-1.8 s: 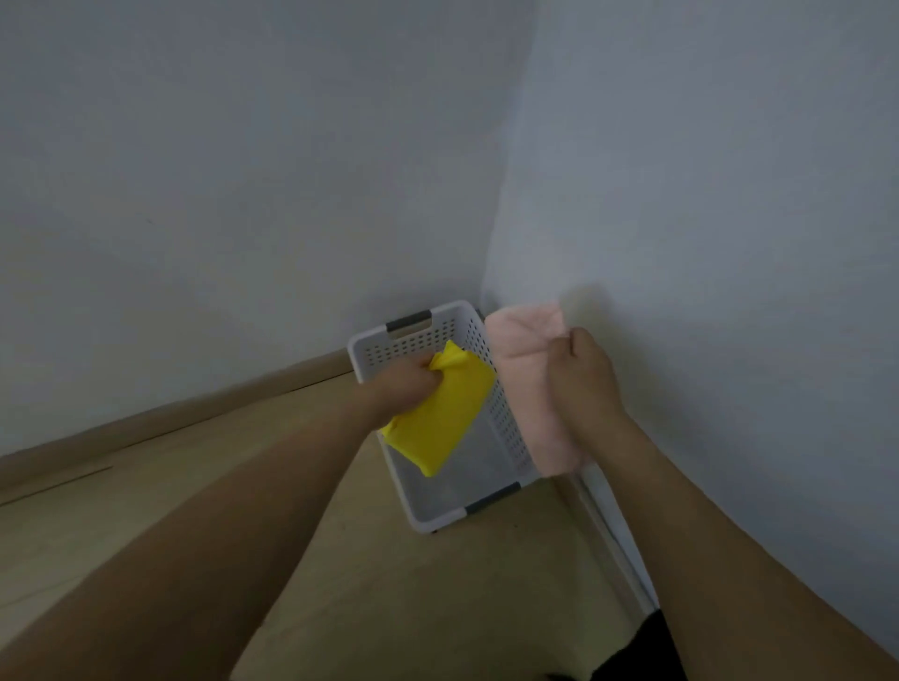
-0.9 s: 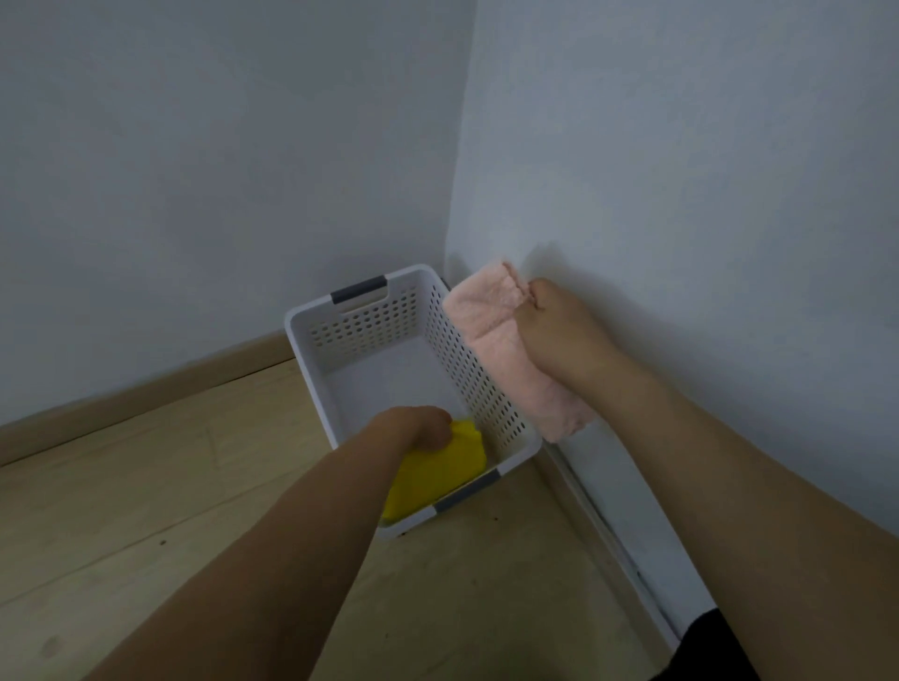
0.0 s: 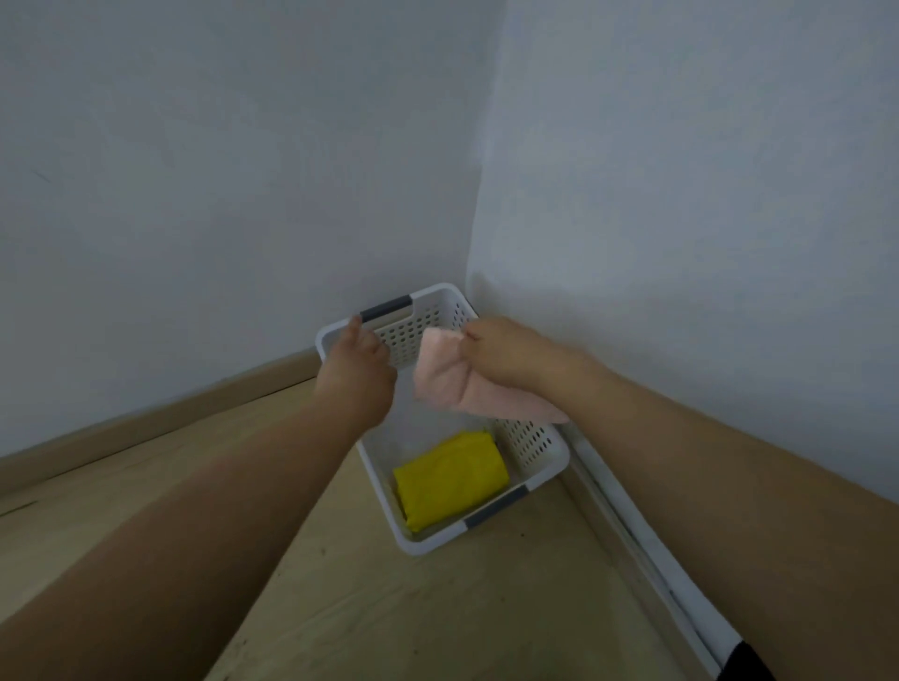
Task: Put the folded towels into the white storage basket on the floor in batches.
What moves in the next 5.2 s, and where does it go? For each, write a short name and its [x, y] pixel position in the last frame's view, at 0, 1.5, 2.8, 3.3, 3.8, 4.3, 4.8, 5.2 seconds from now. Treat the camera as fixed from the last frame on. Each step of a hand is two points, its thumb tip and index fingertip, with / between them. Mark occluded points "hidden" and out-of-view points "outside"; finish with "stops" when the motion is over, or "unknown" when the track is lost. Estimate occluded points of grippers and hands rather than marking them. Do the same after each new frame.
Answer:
pale pink folded towel: [478, 383] [426, 440] [435, 427] stops
left hand: [386, 377]/[383, 363] [340, 409]/[356, 366] unknown
right hand: [462, 337]/[459, 347] [412, 430]/[404, 414] unknown

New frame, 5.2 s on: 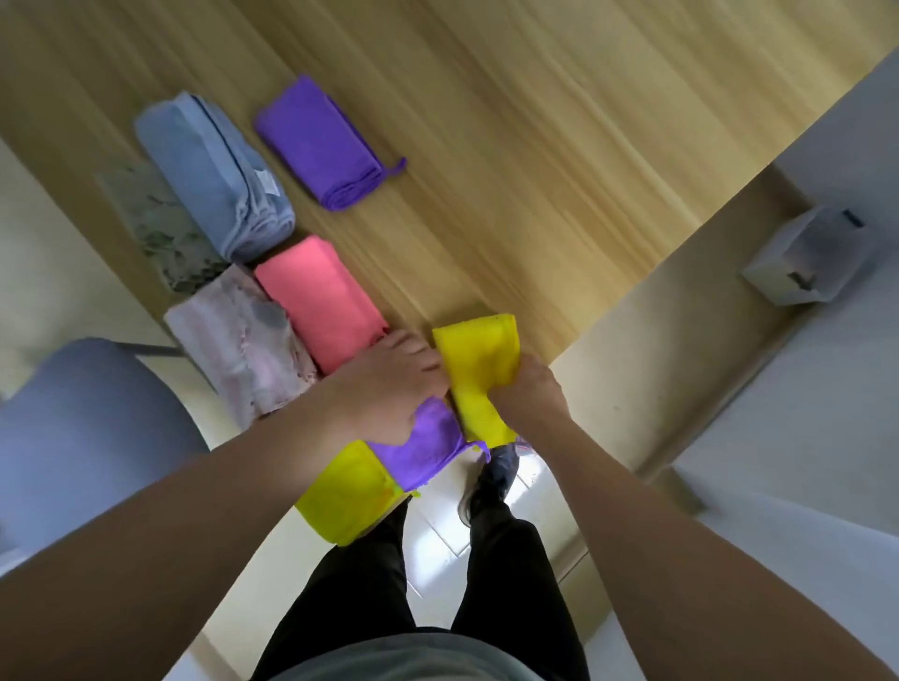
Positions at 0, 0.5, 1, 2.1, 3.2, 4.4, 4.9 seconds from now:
purple folded towel: [421, 442] [533, 385] outside outside [831, 238] [810, 251] [807, 249]
yellow folded towel: [480, 372] [652, 447] outside outside [792, 267] [778, 275] [776, 275]
left hand: [403, 411]/[428, 396] [537, 362]/[539, 355] outside outside [844, 228]/[844, 233] [823, 241]/[825, 241] [804, 242]/[804, 247]
right hand: [507, 393]/[514, 368] [684, 452]/[671, 438] outside outside [804, 255]/[799, 258] [787, 270]/[782, 275] [785, 272]/[779, 277]

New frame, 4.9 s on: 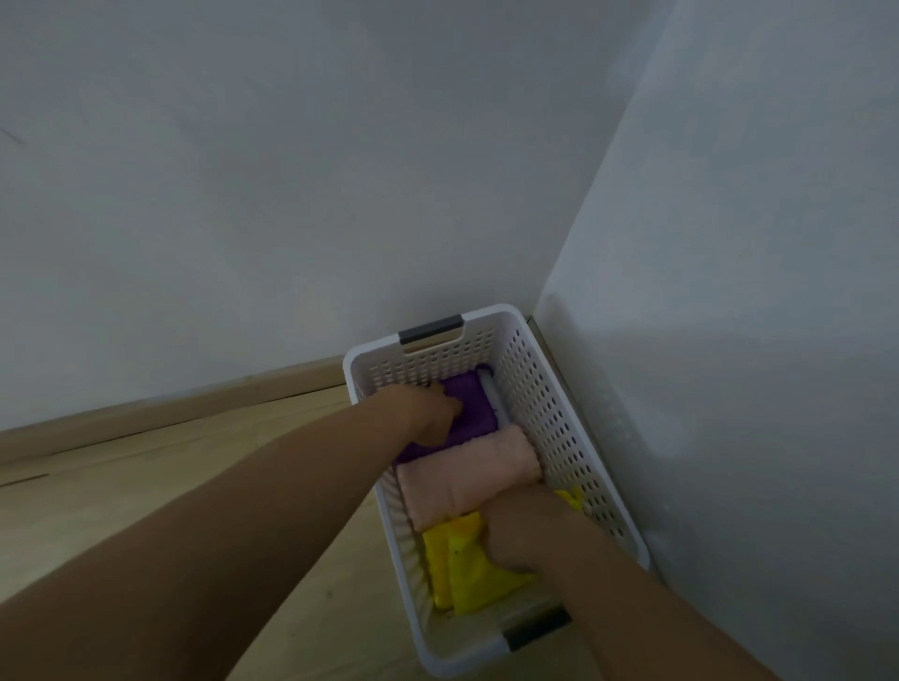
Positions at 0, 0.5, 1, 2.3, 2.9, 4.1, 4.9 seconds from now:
left hand: [437, 422]/[451, 404] [408, 397]/[409, 396] [405, 375]/[408, 381] unknown
right hand: [491, 530]/[497, 535] [475, 529]/[477, 519] [494, 524]/[496, 480] unknown

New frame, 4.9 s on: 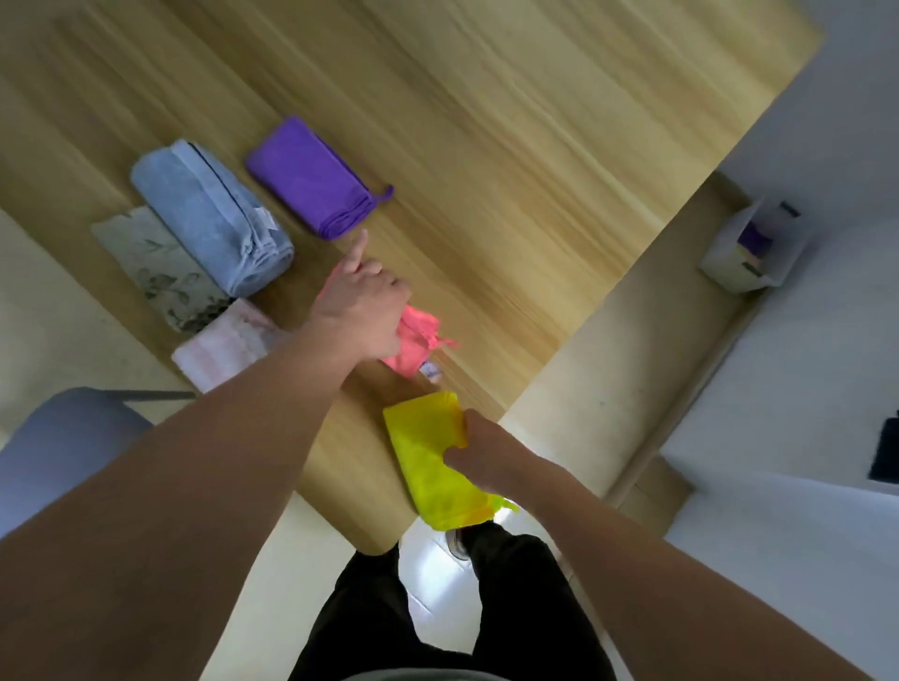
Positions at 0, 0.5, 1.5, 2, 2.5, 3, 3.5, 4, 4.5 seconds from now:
coral pink folded towel: [400, 334] [750, 309] outside outside outside outside outside [763, 241] [750, 249]
yellow folded towel: [440, 461] [795, 417] outside outside outside outside outside [775, 264] [771, 264]
left hand: [393, 331]/[393, 300] [717, 289]/[714, 275] outside outside outside outside outside/[889, 167] [769, 234]/[766, 239] [750, 247]/[747, 249]
right hand: [447, 453]/[457, 433] [800, 420]/[790, 402] outside outside outside outside [888, 207]/[871, 212] [773, 263]/[767, 267] [765, 256]/[763, 257]

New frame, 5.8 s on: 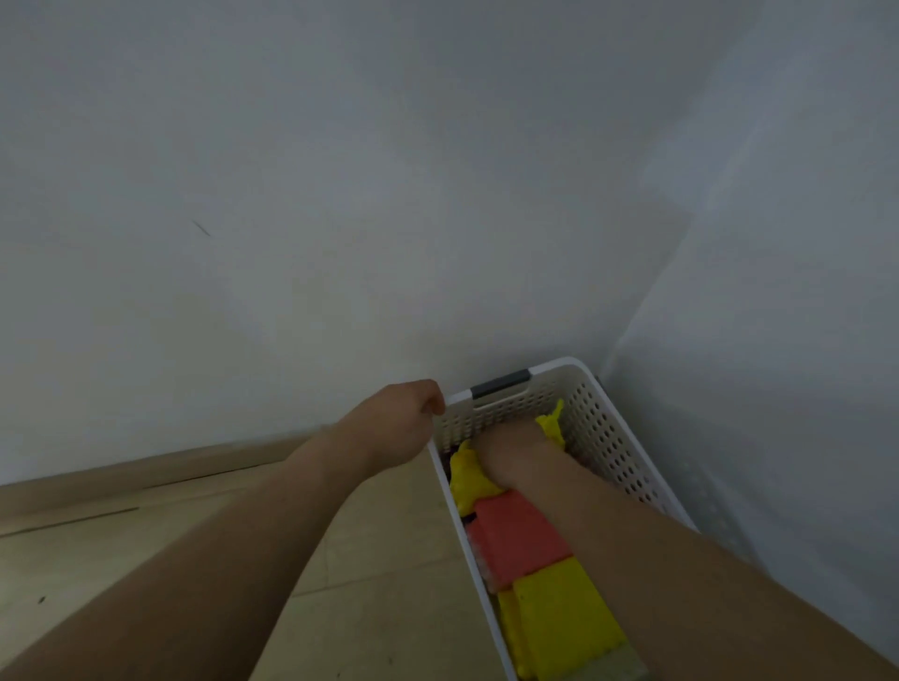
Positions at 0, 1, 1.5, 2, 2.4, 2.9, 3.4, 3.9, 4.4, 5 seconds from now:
yellow folded towel: [492, 461] [485, 455] [510, 458] stops
left hand: [423, 402]/[438, 405] [444, 413]/[455, 416] [440, 416]/[439, 415] unknown
right hand: [482, 448]/[484, 441] [478, 469]/[477, 440] [517, 477]/[508, 442] unknown

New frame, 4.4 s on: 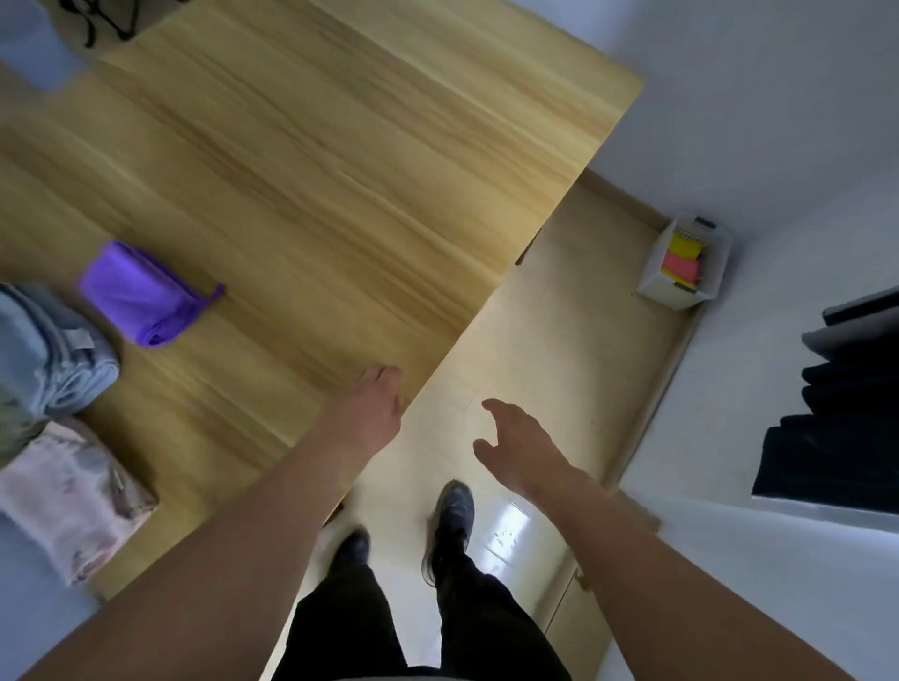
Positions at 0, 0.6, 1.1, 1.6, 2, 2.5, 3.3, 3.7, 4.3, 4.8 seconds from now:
blue-gray folded towel: [49, 348] [49, 348] [49, 348] [55, 342] [94, 358] [384, 508] [704, 555] [737, 290] [793, 160] [820, 108]
pink and white patterned towel: [73, 497] [73, 497] [73, 497] [64, 497] [135, 483] [406, 657] outside [754, 418] [806, 239] [861, 164]
left hand: [395, 392]/[398, 369] [192, 443]/[212, 416] [37, 413]/[82, 371] [71, 365]/[89, 323] [108, 351]/[117, 339] [393, 475]/[398, 460] [738, 554]/[733, 522] [768, 269]/[761, 251] [827, 135]/[819, 130] [846, 85]/[845, 79]
right hand: [481, 439]/[486, 400] [327, 539]/[349, 486] [89, 501]/[147, 455] [77, 483]/[120, 471] [153, 474]/[178, 457] [428, 633]/[445, 643] outside [787, 424]/[775, 416] [836, 242]/[826, 244] [872, 172]/[865, 183]

